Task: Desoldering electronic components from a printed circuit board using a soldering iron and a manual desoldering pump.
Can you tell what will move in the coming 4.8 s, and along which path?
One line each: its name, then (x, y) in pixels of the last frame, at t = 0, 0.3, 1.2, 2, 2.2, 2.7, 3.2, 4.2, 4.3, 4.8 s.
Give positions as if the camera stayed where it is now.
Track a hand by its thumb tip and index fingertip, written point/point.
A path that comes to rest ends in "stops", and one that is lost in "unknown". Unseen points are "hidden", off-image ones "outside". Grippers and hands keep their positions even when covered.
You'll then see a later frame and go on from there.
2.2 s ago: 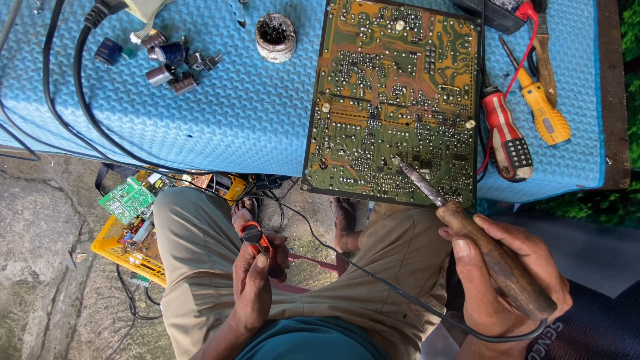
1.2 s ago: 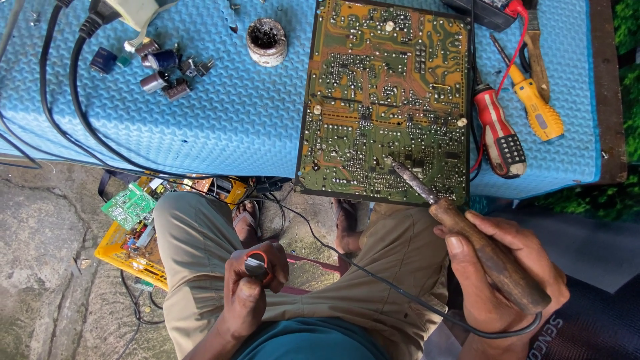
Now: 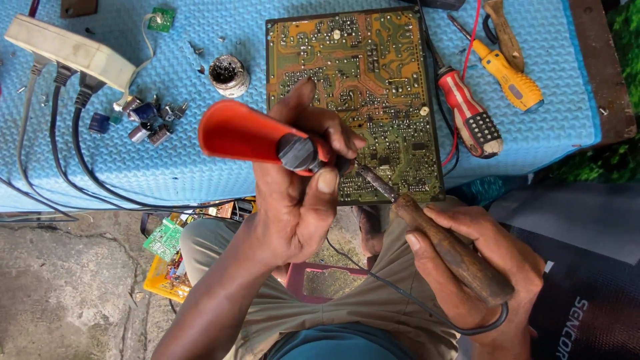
wooden-handled soldering iron: (424, 224) (426, 223) (484, 259) (430, 224) (432, 215) (441, 203) stops
red and black desoldering pump: (300, 152) (310, 139) (179, 103) (239, 230) (248, 234) (255, 239) (248, 251) (228, 274) (222, 277) (221, 273)
left hand: (327, 173)/(305, 92) (335, 162)/(315, 76) (222, 124)/(207, 53) (276, 237)/(260, 215) (280, 242)/(270, 222) (287, 250)/(277, 227) (268, 260)/(278, 252) (209, 297)/(270, 286) (199, 304)/(268, 287) (220, 280)/(252, 282)
right hand: (417, 235)/(434, 216) (420, 235)/(434, 216) (467, 266)/(497, 248) (423, 235)/(444, 208) (424, 222)/(445, 200) (435, 216)/(447, 187) (436, 214)/(450, 188) (439, 213)/(451, 188) (435, 211)/(452, 191) (433, 214)/(447, 191)

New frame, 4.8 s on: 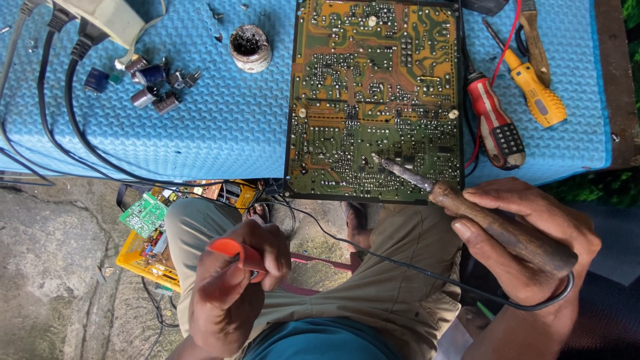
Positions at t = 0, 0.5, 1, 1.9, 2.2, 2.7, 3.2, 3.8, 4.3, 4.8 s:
wooden-handled soldering iron: (467, 207) (465, 210) (466, 210) (537, 246) (484, 236) (460, 225) (466, 221) (471, 214) (477, 213) (477, 214)
red and black desoldering pump: (245, 260) (280, 188) (336, 126) (396, 117) (214, 202) (266, 279) (267, 282) (266, 270) (272, 282) (311, 247)
left hand: (249, 269)/(274, 273) (319, 196)/(292, 119) (363, 151)/(334, 52) (414, 161)/(427, 109) (243, 231)/(198, 135) (278, 301)/(310, 275) (274, 300)/(311, 278) (256, 293)/(298, 283) (260, 299)/(295, 299) (338, 290)/(322, 228)
right hand: (460, 219)/(478, 197) (460, 223)/(475, 195) (459, 222)/(472, 198) (532, 259)/(562, 238) (469, 249)/(508, 241) (448, 233)/(470, 217) (455, 233)/(474, 211) (462, 232)/(473, 204) (464, 233)/(471, 211) (468, 234)/(471, 209)

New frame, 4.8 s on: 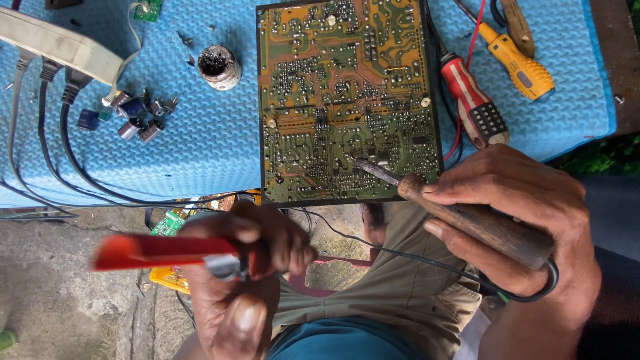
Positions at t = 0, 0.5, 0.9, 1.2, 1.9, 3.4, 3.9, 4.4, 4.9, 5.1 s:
wooden-handled soldering iron: (437, 201) (437, 200) (437, 201) (505, 234) (451, 235) (464, 233) (444, 198) (413, 187) (500, 52) (509, 35)
red and black desoldering pump: (228, 258) (292, 126) (303, 121) (345, 147) (182, 257) outside outside (211, 24) stops
large green and orange circuit board: (347, 102) (347, 102) (347, 102) (347, 102) (347, 102) (347, 102) (347, 102) (339, 97) (352, 42) (355, 39)
left hand: (248, 298)/(249, 237) (323, 158)/(291, 48) (334, 154)/(310, 52) (364, 172)/(370, 159) (208, 272)/(208, 241) (215, 4)/(212, 9) outside (216, 168)/(217, 155) (235, 153)/(245, 120) (240, 141)/(246, 110)
right hand: (431, 223)/(430, 197) (436, 225)/(432, 194) (436, 227)/(434, 191) (492, 245)/(524, 223) (443, 255)/(467, 228) (439, 270)/(476, 251) (387, 226)/(412, 222) (374, 210)/(382, 199) (392, 118)/(451, 81) (393, 99)/(455, 63)

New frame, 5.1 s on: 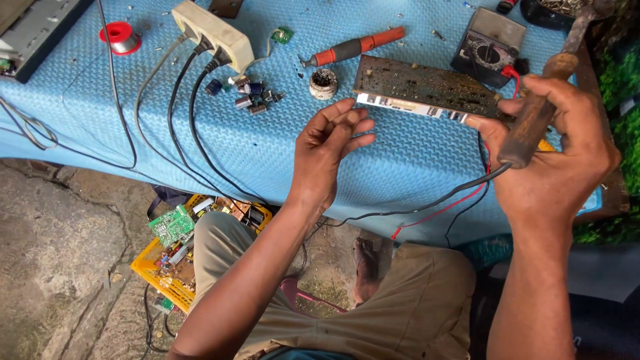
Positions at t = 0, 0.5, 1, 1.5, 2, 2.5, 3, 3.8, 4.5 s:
wooden-handled soldering iron: (554, 78) (541, 97) (461, 167) (420, 198) (425, 197) (426, 198) (424, 196) stops
large green and orange circuit board: (430, 90) (423, 98) (398, 119) (390, 131) stops
left hand: (351, 118)/(355, 104) (351, 132)/(353, 118) (377, 166)/(385, 166) (367, 178)/(370, 176) (363, 183)/(359, 182) (373, 185)/(364, 179) (372, 178)/(361, 184) (363, 183)/(357, 175) (369, 174)/(358, 163)
right hand: (473, 110)/(525, 84) (461, 132)/(515, 104) (406, 186)/(435, 173) (379, 207)/(393, 202) (384, 208)/(401, 205) (388, 207)/(402, 205) (389, 207)/(398, 204) (385, 208)/(396, 203) (384, 202)/(393, 200)

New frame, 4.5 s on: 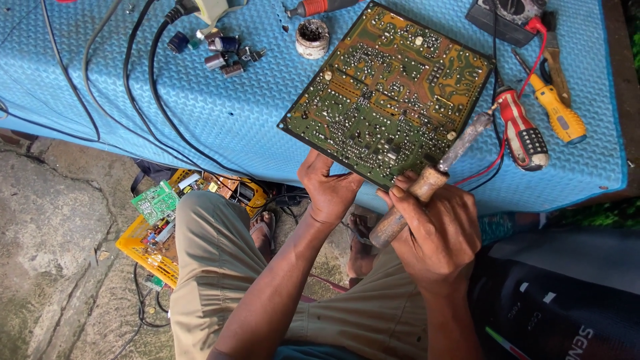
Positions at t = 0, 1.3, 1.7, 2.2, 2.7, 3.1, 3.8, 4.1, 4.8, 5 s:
wooden-handled soldering iron: (428, 184) (575, 102) (579, 98) (570, 97) (625, 66) (626, 65) (633, 67) (633, 74) (549, 171) (512, 155)
large green and orange circuit board: (390, 96) (409, 67) (407, 63) (404, 61) (424, 49) (435, 54) (436, 58) (436, 59) (424, 97) (423, 95)
left hand: (366, 154)/(353, 141) (400, 117)/(363, 96) (400, 103)/(369, 88) (397, 97)/(369, 89) (409, 97)/(376, 60) (434, 84)/(448, 47) (438, 94)/(440, 58) (430, 91)/(440, 57) (373, 168)/(389, 154) (375, 176)/(380, 156)
right hand: (384, 191)/(395, 190) (468, 131)/(535, 116) (471, 128)/(538, 113) (461, 133)/(519, 116) (518, 107)/(595, 80) (493, 106)/(587, 81) (506, 118)/(602, 86) (503, 115)/(596, 91) (482, 200)/(515, 178) (438, 191)/(481, 170)

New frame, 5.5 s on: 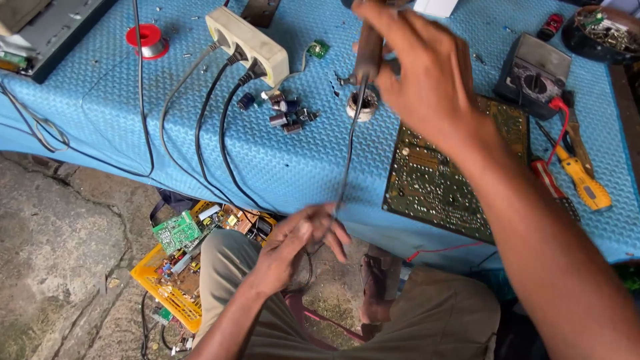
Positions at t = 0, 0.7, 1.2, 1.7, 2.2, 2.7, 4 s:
wooden-handled soldering iron: (372, 25) outside outside outside outside outside hidden
red, white and black screwdriver: (548, 182) (548, 182) (548, 182) (548, 182) (578, 204) (515, 290) outside
left hand: (311, 222)/(340, 207) (375, 194)/(394, 156) (416, 216)/(434, 192) (430, 227)/(447, 202) (443, 229)/(457, 207) (523, 280)/(531, 237) (433, 322)/(446, 341)
right hand: (378, 59)/(360, 11) (396, 9)/outside (454, 37)/outside (628, 208)/(630, 189) (589, 226)/(599, 204) (544, 337)/(535, 297) (409, 349)/(390, 308)

